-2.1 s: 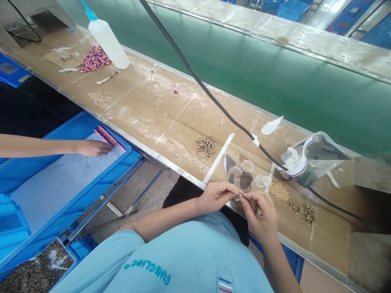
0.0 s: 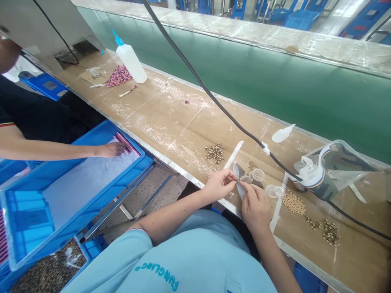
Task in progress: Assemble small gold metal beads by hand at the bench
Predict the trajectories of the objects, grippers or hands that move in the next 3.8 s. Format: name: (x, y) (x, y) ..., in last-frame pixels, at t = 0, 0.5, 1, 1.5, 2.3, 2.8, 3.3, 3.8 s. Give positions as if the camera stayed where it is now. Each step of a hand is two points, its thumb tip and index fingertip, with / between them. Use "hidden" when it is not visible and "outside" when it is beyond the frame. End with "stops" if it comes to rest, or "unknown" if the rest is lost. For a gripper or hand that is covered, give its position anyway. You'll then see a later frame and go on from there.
right hand: (247, 192)/(239, 182) (248, 191)/(237, 183) (249, 192)/(239, 185) (251, 193)/(241, 183) (239, 190)/(238, 183) (246, 190)/(239, 184) stops

